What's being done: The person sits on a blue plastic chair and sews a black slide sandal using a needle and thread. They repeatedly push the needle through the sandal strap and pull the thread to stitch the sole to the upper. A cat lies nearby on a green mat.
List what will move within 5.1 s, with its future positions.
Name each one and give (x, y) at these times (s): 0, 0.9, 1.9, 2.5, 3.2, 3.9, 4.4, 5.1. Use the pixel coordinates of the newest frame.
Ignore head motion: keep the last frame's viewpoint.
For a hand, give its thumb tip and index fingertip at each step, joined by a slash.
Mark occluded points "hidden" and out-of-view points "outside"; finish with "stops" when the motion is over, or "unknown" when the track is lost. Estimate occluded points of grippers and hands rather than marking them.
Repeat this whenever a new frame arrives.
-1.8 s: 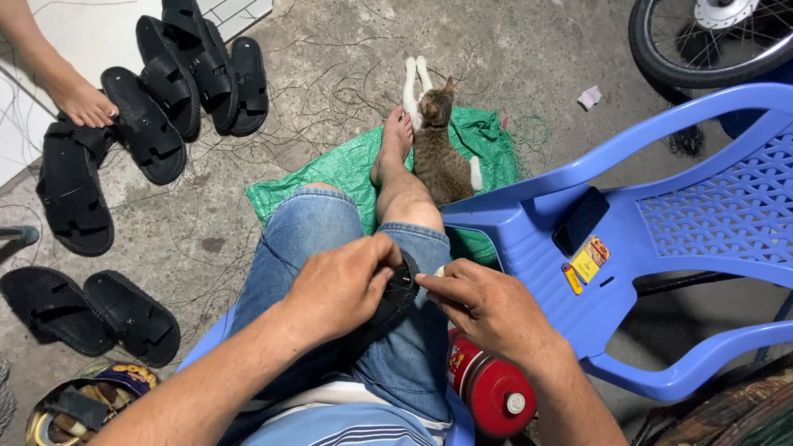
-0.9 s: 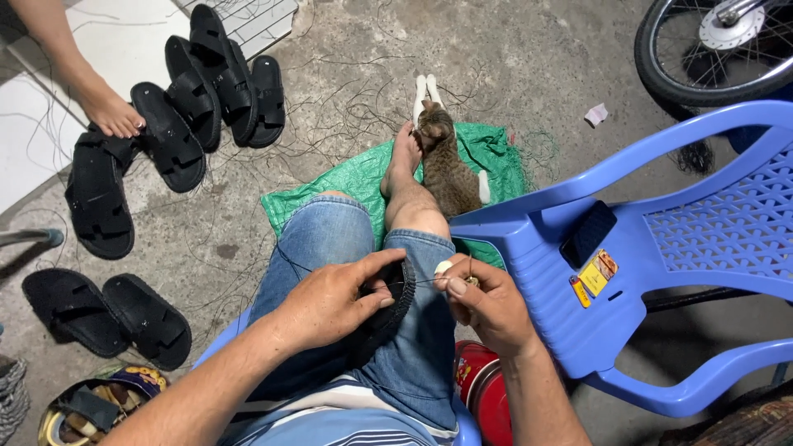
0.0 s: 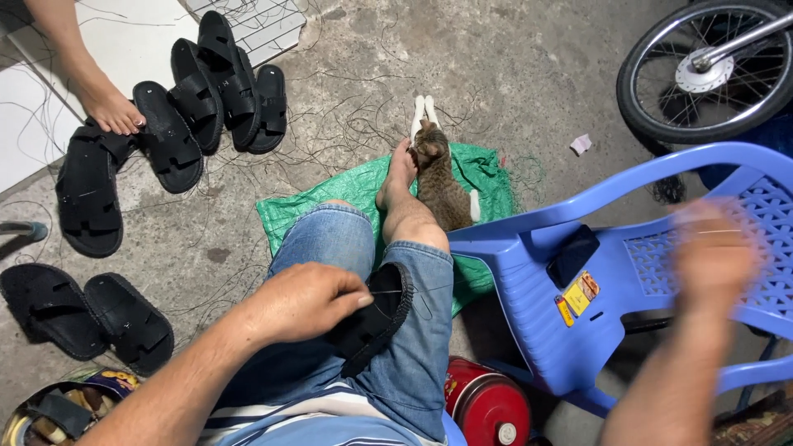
black slide sandal: (374, 317) (386, 315) (392, 295) (380, 293) (393, 279) (391, 280) (401, 282) (388, 280)
sewing awl needle: (711, 232) (460, 286) (460, 318) (432, 303) (420, 300) (424, 299) (426, 300) (452, 303)
black sewing thread: (415, 292) (420, 286) (423, 320) hidden hidden hidden hidden (412, 295)
left hand: (368, 300)/(364, 307) (398, 289)/(406, 279) (416, 333)/(415, 304) (328, 293)/(334, 287) (406, 308)/(410, 303) (400, 311)/(401, 309) (396, 295)/(399, 282) (386, 306)/(398, 260)
right hand: (695, 223)/(691, 207) (433, 291)/(429, 289) (433, 326)/(434, 328) (455, 325)/(431, 303) (446, 317)/(422, 301) (434, 312)/(422, 302) (429, 312)/(420, 301) (429, 301)/(425, 296)

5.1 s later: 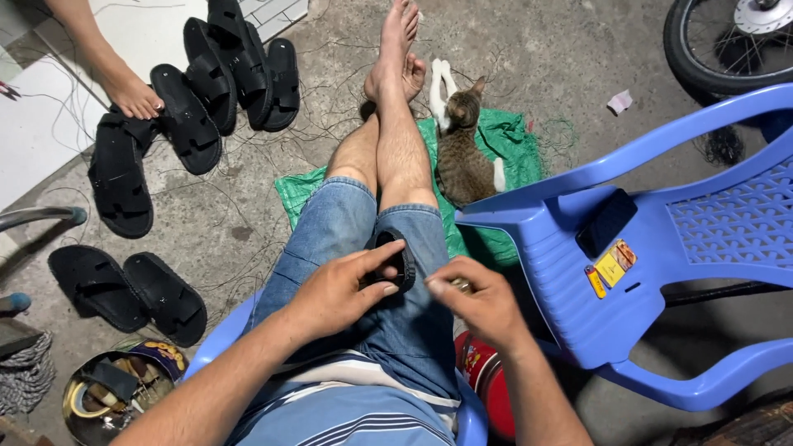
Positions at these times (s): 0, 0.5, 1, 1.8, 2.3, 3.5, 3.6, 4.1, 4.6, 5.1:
sewing awl needle: (460, 285) (445, 286) (588, 253) (457, 277) (451, 257) (414, 273) (413, 274) (420, 275) stops
black sewing thread: (419, 278) (403, 287) (403, 284) (417, 280) hidden hidden hidden hidden hidden hidden
left hand: (392, 289)/(404, 243) (381, 287)/(391, 256) (369, 289)/(378, 280) (393, 301)/(399, 271) (372, 267)/(382, 263) (397, 283)/(401, 280) (398, 283)/(401, 280) (408, 281)/(413, 276) (398, 291)/(399, 287) (400, 276)/(411, 252)
right hand: (436, 284)/(432, 279) (434, 293)/(426, 283) (590, 260)/(589, 230) (431, 283)/(424, 279) (447, 274)/(433, 255) (442, 282)/(414, 274) (438, 284)/(412, 277) (443, 286)/(420, 277) (442, 293)/(424, 281) (438, 290)/(424, 276)

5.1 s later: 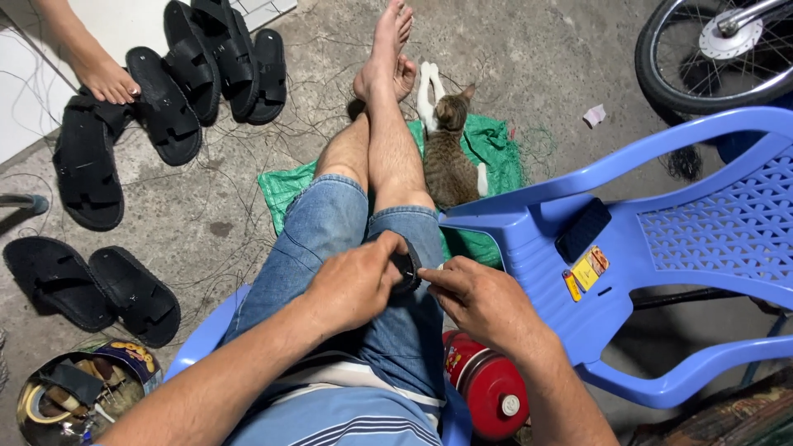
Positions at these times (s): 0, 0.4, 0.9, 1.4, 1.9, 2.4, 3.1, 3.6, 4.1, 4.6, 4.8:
black slide sandal: (401, 265) (398, 259) (389, 265) (382, 265) (380, 263) (390, 256) (384, 238) (380, 250) (395, 250) (381, 249) (381, 246)
sewing awl needle: (421, 276) (463, 285) (450, 284) (447, 277) (444, 271) (455, 269) (439, 290) (436, 296) (482, 254) (420, 280) (415, 281)
black sewing thread: hidden (433, 277) (408, 288) (518, 260) (395, 279) (415, 273) hidden hidden hidden hidden hidden
left hand: (398, 273)/(408, 249) (397, 267)/(425, 252) (384, 300)/(393, 240) (370, 271)/(378, 262) (368, 299)/(368, 301) (398, 276)/(402, 260) (396, 289)/(411, 243) (395, 301)/(405, 251) (372, 266)/(379, 263) (324, 267)/(348, 247) (399, 293)/(402, 275)
right hand: (436, 288)/(422, 273) (473, 296)/(455, 263) (427, 283)/(416, 284) (702, 212)/(689, 206) (419, 273)/(418, 269) (428, 274)/(423, 271) (417, 280)/(417, 285) (415, 287)/(414, 293) (459, 264)/(456, 244) (439, 303)/(419, 280) (432, 298)/(414, 281)

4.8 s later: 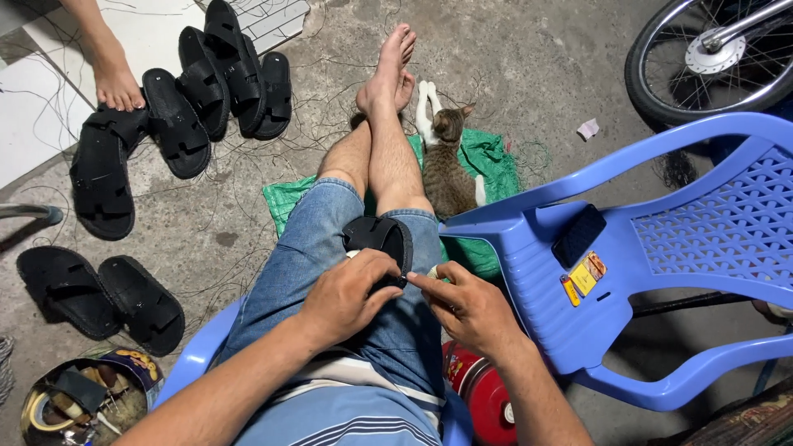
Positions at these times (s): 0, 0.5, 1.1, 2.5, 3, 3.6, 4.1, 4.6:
black slide sandal: (380, 245) (382, 242) (384, 240) (388, 238) (388, 233) (388, 231) (383, 228) (380, 226)
sewing awl needle: (413, 279) (417, 274) (420, 268) (420, 264) (421, 264) (422, 263) (423, 267) (460, 284)
left hand: (397, 290)/(401, 273) (405, 278)/(404, 276) (409, 276)/(409, 274) (409, 275)/(405, 262) (410, 278)/(424, 258) (410, 268)/(430, 245) (404, 262)/(425, 249) (390, 255)/(416, 249)
right hand: (429, 296)/(412, 279) (435, 295)/(417, 274) (433, 284)/(422, 271) (429, 285)/(420, 265) (431, 283)/(422, 268) (433, 285)/(424, 269) (447, 296)/(432, 266) (433, 278)/(432, 280)

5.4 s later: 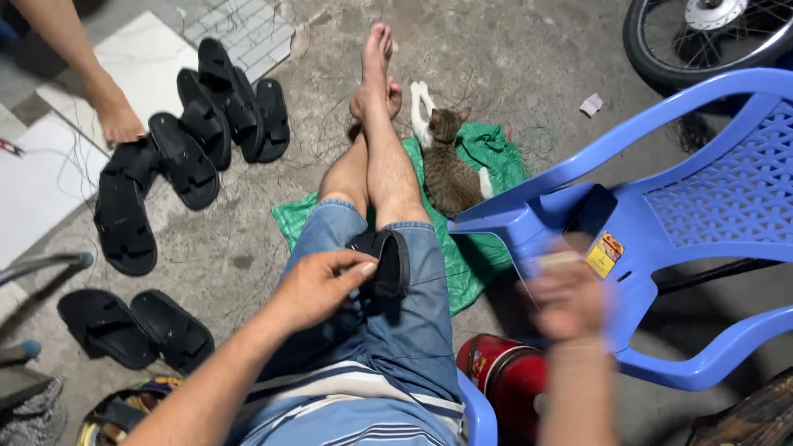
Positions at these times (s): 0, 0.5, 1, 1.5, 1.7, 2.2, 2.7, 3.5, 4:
sewing awl needle: (558, 263) (481, 293) (447, 285) (458, 287) (453, 290) (523, 292) (432, 281) (424, 277) (427, 304)
black sewing thread: (434, 266) (421, 290) (401, 290) (413, 282) (417, 295) hidden hidden hidden hidden
left hand: (369, 271)/(376, 261) (369, 288)/(375, 286) (368, 294)/(371, 296) (389, 301)/(397, 272) (398, 277)/(407, 261) (325, 238)/(335, 232) (398, 296)/(400, 273) (412, 288)/(417, 284) (410, 306)/(423, 300)
right hand: (491, 277)/(492, 275) (472, 298)/(473, 264) (422, 296)/(422, 301) (432, 290)/(425, 283) (429, 294)/(424, 290) (520, 263)/(494, 248) (449, 301)/(420, 278) (430, 291)/(423, 279) (428, 307)/(422, 290)

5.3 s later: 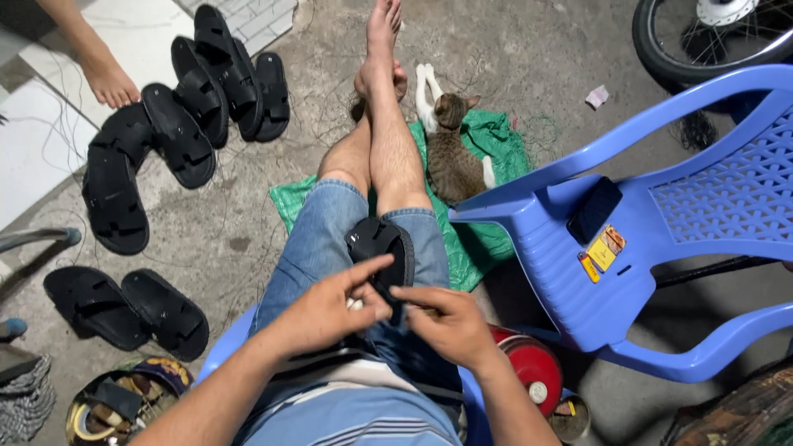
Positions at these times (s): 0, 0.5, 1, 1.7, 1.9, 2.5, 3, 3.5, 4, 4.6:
sewing awl needle: (431, 311) (748, 330) (441, 295) (457, 304) (461, 294) (418, 289) (420, 288) (412, 293) (418, 296) (453, 311)
black sewing thread: (399, 297) (511, 286) (409, 294) (418, 304) hidden hidden hidden hidden hidden (417, 298)
left hand: (382, 313)/(390, 258) (363, 287)/(370, 274) (367, 332)/(383, 345) (401, 299)/(410, 265) (383, 267)/(388, 249) (401, 302)/(404, 284) (410, 295)/(413, 290) (397, 308)/(399, 304) (392, 285)/(397, 271) (391, 291)/(423, 277)
right hand: (408, 309)/(396, 294) (790, 280)/(787, 271) (416, 294)/(414, 292) (430, 306)/(431, 311) (465, 287)/(445, 272) (436, 306)/(419, 289) (439, 306)/(418, 289) (425, 311)/(414, 288) (426, 313)/(418, 290) (427, 313)/(422, 302)

